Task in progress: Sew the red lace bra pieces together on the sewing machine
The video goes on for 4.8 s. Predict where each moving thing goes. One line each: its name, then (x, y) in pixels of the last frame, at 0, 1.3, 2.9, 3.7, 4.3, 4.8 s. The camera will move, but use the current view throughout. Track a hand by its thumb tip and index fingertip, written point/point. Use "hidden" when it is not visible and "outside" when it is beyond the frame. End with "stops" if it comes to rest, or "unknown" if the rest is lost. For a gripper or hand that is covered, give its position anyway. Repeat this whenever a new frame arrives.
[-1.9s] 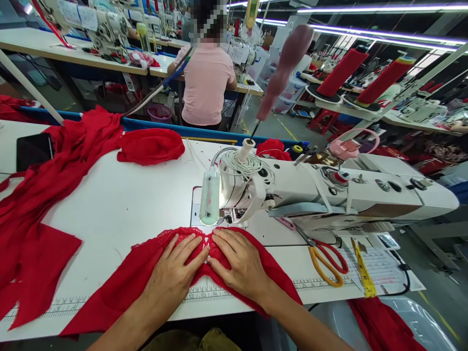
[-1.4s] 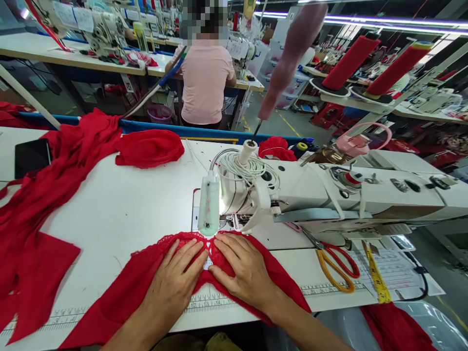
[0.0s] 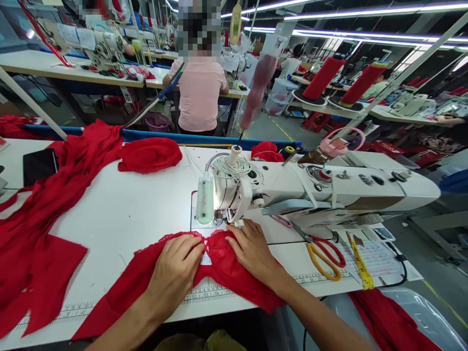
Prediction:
red lace bra: (207, 259) (190, 310) (105, 249) (138, 228) (145, 229) (131, 244)
left hand: (197, 251)/(206, 242) (186, 273)/(186, 278) (144, 270)/(166, 266) (191, 235)/(200, 239) (200, 243)/(205, 239) (191, 234)/(192, 239)
right hand: (231, 233)/(227, 230) (204, 265)/(190, 263) (168, 250)/(170, 253) (215, 229)/(208, 226) (207, 240)/(207, 242) (323, 256)/(316, 253)

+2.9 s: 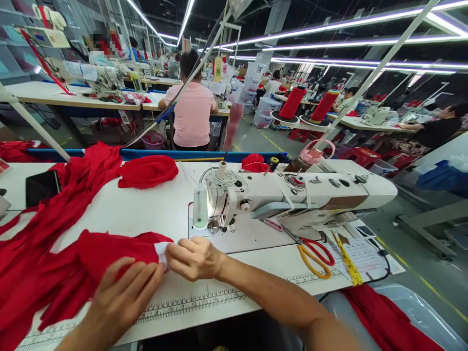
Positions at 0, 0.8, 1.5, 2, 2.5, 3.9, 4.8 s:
red lace bra: (113, 256) (141, 239) (148, 238) (136, 252) (130, 253) (107, 222) (151, 231)
scissors with red and yellow handles: (311, 252) (311, 252) (311, 252) (308, 250) (284, 266) (274, 249) (280, 239)
left hand: (148, 274)/(168, 270) (190, 243)/(198, 247) (199, 249)/(203, 246) (190, 240)/(191, 246) (184, 245)/(183, 256) (158, 202)/(160, 202) (196, 250)/(201, 251)
right hand: (169, 257)/(171, 261) (213, 237)/(206, 235) (205, 247)/(205, 249) (314, 258)/(308, 256) (271, 272)/(272, 271) (273, 252)/(277, 249) (219, 231)/(205, 228)

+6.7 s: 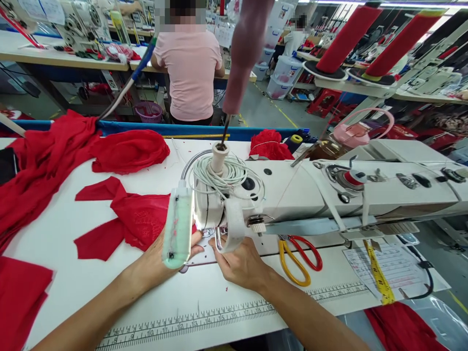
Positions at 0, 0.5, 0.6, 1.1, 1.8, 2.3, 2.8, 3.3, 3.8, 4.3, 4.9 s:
right hand: (221, 246)/(218, 257) (223, 247)/(220, 257) (224, 245)/(225, 259) (213, 236)/(211, 235) (215, 231)/(206, 231) (210, 230)/(209, 231) (211, 230)/(210, 232) (212, 231)/(211, 235) (213, 232)/(212, 236) (213, 232)/(204, 230) (215, 234)/(222, 241)

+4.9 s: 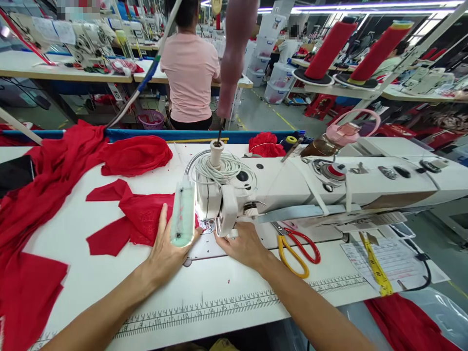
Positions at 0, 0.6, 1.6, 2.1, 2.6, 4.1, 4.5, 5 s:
red lace bra: (142, 216) (144, 216) (144, 217) (144, 214) (144, 210) (191, 320) (193, 274) (207, 267)
right hand: (217, 230)/(223, 237) (217, 232)/(209, 229) (218, 235)/(213, 235) (227, 237)/(230, 248) (232, 232)/(229, 238) (260, 273)/(262, 279) (212, 277)/(203, 261) (223, 250)/(213, 238)

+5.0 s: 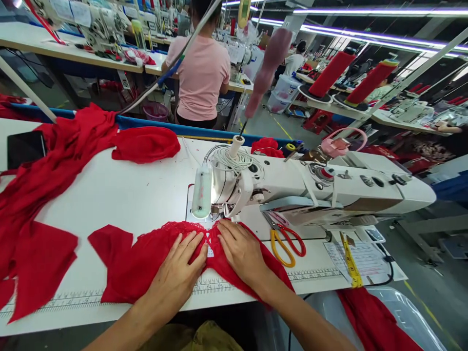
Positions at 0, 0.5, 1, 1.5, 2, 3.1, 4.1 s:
left hand: (197, 261)/(209, 246) (198, 259)/(208, 244) (196, 265)/(212, 252) (192, 265)/(216, 248) (192, 267)/(217, 249) (199, 252)/(198, 229) (199, 252)/(198, 228)
right hand: (223, 236)/(215, 225) (217, 229)/(211, 230) (213, 223)/(213, 228) (214, 228)/(211, 233) (218, 225)/(214, 226) (210, 258)/(213, 232) (210, 259)/(207, 236)

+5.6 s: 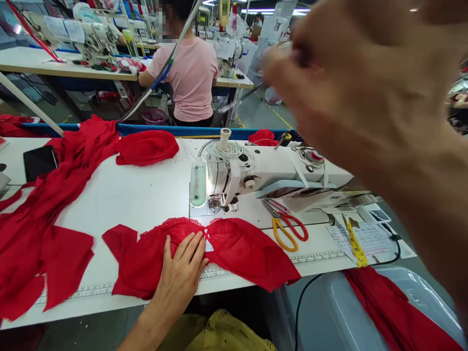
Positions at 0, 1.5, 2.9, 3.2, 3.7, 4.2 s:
red lace bra: (208, 249) (196, 256) stops
pink-handled screwdriver: (282, 66) (208, 263) (207, 261) (206, 260) (207, 257) (207, 256)
left hand: (204, 254)/(207, 239) (192, 265)/(195, 249) stops
right hand: (347, 24)/(280, 83) (212, 266)/(202, 248) stops

